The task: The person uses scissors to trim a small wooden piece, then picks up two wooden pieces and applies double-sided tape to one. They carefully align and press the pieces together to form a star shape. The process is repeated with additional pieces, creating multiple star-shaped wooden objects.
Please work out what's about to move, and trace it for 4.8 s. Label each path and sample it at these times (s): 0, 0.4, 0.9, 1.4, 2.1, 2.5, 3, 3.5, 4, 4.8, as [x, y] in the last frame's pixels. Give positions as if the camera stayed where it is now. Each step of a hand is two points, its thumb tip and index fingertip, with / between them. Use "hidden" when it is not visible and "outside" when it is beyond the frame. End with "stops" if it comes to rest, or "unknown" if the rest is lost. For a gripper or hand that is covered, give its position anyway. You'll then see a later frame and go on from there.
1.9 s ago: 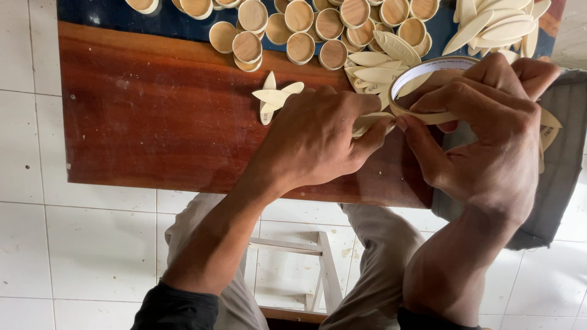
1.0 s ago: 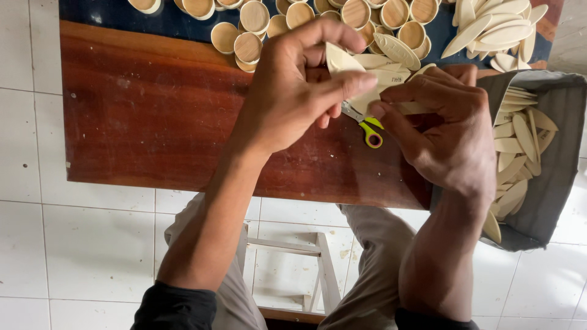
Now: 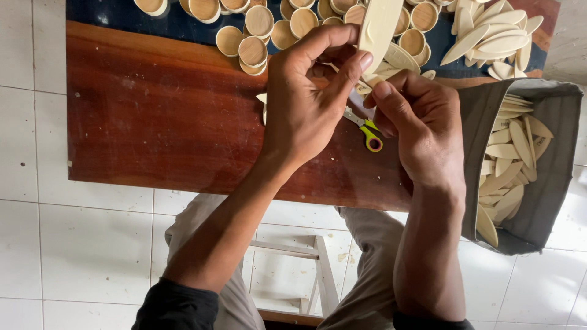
roll of beige tape: [383, 99] [400, 90] [398, 90] [405, 94] [410, 84] [414, 75] [400, 87] [383, 86] [373, 99] [352, 126]
surfboard-shaped wooden piece: [380, 26] [383, 26] [379, 29] [384, 30] [369, 41] [361, 47] [365, 42] [389, 31] [387, 59] [415, 100]
left hand: [367, 53]/[368, 43] [375, 56]/[376, 50] [376, 61]/[365, 77] [382, 67]/[353, 82] [357, 81]/[349, 88] [347, 84]/[346, 89] [351, 79]/[361, 46] [354, 54]/[358, 58] [346, 60]/[350, 57] [380, 106]/[371, 117]
right hand: [377, 83]/[373, 110] [381, 77]/[389, 109] [384, 82]/[388, 116] [378, 80]/[393, 120] [372, 91]/[391, 113] [365, 85]/[392, 101] [378, 88]/[392, 108] [363, 79]/[375, 104] [418, 89]/[419, 81] [410, 96]/[407, 95]

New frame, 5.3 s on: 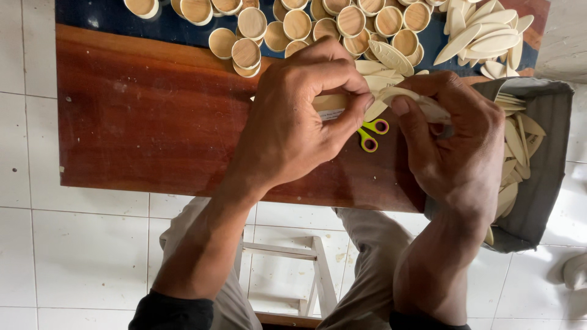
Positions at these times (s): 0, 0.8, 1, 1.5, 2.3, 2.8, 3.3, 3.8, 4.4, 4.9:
roll of beige tape: [330, 106] [331, 114] [333, 115] [331, 120] [345, 113] [346, 113] [343, 127] [349, 121] [361, 134] [359, 139]
surfboard-shaped wooden piece: [415, 102] [414, 110] [416, 111] [409, 99] [405, 98] [406, 99] [398, 92] [405, 95] [413, 88] [398, 86]
left hand: [368, 94]/[360, 107] [366, 110]/[340, 116] [381, 106]/[347, 117] [375, 98]/[348, 115] [374, 97]/[368, 106] [369, 95]/[361, 102] [373, 98]/[365, 112] [393, 100]/[378, 112] [390, 91]/[393, 99] [386, 95]/[383, 104]
right hand: [401, 98]/[402, 97] [396, 106]/[400, 106] [395, 107]/[402, 104] [398, 90]/[401, 101] [400, 91]/[398, 106] [393, 92]/[395, 102] [401, 83]/[396, 96] [409, 95]/[397, 98] [414, 84]/[406, 99] [409, 83]/[390, 94]

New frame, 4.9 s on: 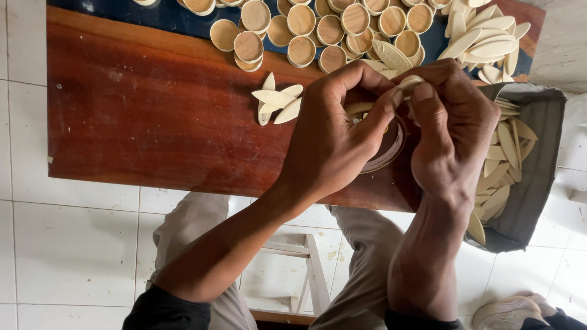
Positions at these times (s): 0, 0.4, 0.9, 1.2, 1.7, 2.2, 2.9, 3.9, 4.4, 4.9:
roll of beige tape: [369, 137] [373, 139] [378, 131] [366, 117] [358, 117] [360, 111] [363, 107] [360, 106] [354, 104] [351, 104]
surfboard-shaped wooden piece: [410, 85] [409, 85] [414, 83] [412, 87] [404, 95] [415, 90] [424, 91] [405, 79] [404, 86] [403, 95]
left hand: [398, 94]/[394, 102] [402, 96]/[394, 105] [402, 93]/[406, 103] [395, 91]/[393, 104] [376, 111]/[373, 107] [399, 89]/[389, 104] [396, 88]/[396, 95] [397, 78]/[389, 79] [377, 92]/[373, 100] [372, 90]/[368, 97]
right hand: [421, 82]/[399, 93] [415, 76]/[400, 93] [423, 72]/[404, 77] [425, 73]/[406, 81] [412, 89]/[399, 98] [421, 87]/[415, 85] [418, 87]/[416, 94] [405, 79]/[407, 76] [406, 82]/[403, 85] [399, 95]/[395, 94]

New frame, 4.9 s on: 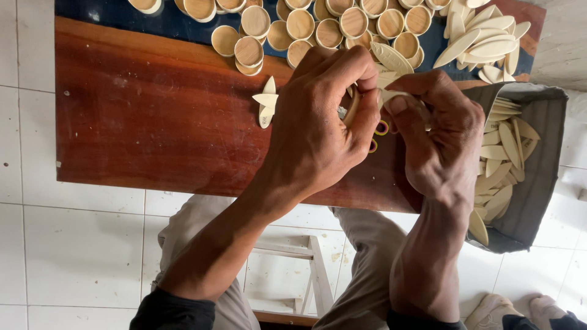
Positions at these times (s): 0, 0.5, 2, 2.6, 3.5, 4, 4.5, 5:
roll of beige tape: [347, 106] [345, 107] [363, 116] hidden hidden [380, 140] [375, 139] [376, 135]
surfboard-shaped wooden piece: [398, 97] [397, 92] [403, 100] [397, 99] [408, 90] [410, 93] [411, 84] [410, 83]
left hand: [366, 92]/[363, 100] [373, 95]/[358, 103] [401, 87]/[387, 105] [385, 93]/[381, 105] [394, 105]/[374, 118] [404, 105]/[394, 100] [400, 96]/[404, 90] [401, 94]/[400, 99]
right hand: [395, 97]/[391, 96] [393, 87]/[390, 93] [410, 85]/[403, 89] [413, 73]/[399, 90] [429, 73]/[416, 81] [433, 67]/[421, 81] [436, 67]/[424, 54] [430, 74]/[417, 63]

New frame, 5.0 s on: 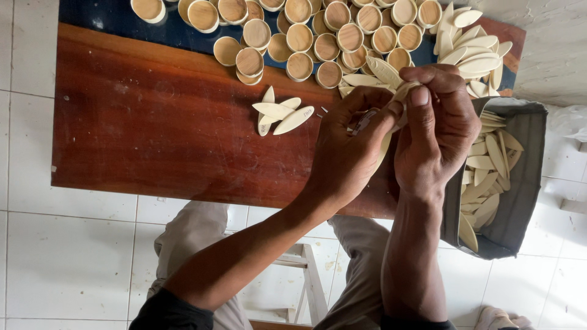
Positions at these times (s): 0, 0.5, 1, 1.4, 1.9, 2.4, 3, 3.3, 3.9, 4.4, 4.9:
roll of beige tape: [371, 145] [373, 154] [373, 157] [363, 125] [361, 126] [360, 127] [349, 117] [351, 117] [353, 125] [356, 127] [356, 129]
left hand: [395, 107]/[394, 111] [403, 114]/[392, 123] [401, 114]/[389, 139] [388, 112]/[379, 126] [395, 104]/[370, 125] [395, 108]/[376, 136] [384, 100]/[381, 126] [389, 102]/[374, 129] [390, 109]/[368, 133] [389, 109]/[372, 129] [385, 108]/[368, 132]
right hand: [423, 89]/[410, 79] [433, 85]/[418, 80] [433, 79]/[422, 76] [430, 78]/[422, 70] [439, 80]/[430, 74] [443, 76]/[432, 72] [438, 83]/[435, 70] [428, 87]/[434, 78] [432, 92]/[436, 89] stops

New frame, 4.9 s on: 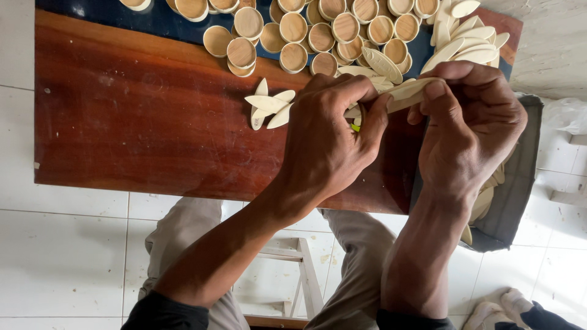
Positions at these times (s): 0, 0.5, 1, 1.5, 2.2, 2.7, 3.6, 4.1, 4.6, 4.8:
roll of beige tape: [354, 119] [358, 139] [370, 174] [365, 162] [351, 132] [339, 119] [332, 132] [320, 149] [311, 149] [309, 152]
surfboard-shaped wooden piece: [410, 93] [423, 109] [440, 134] [434, 123] [415, 101] [393, 88] [396, 96] [388, 89] [384, 100] [389, 102]
left hand: [385, 97]/[367, 122] [396, 114]/[381, 130] [417, 137]/[395, 154] [410, 129]/[389, 147] [388, 103]/[372, 119] [371, 88]/[356, 107] [376, 108]/[348, 110] [382, 110]/[335, 66] [380, 105]/[362, 120] [384, 120]/[342, 135]
right hand: [433, 81]/[438, 76] [455, 100]/[464, 91] [489, 133]/[494, 133] [478, 122]/[488, 115] [445, 96]/[460, 94] [410, 83]/[406, 71] [421, 95]/[421, 86] [430, 91]/[432, 79] [428, 98]/[430, 90] [427, 95]/[427, 89]

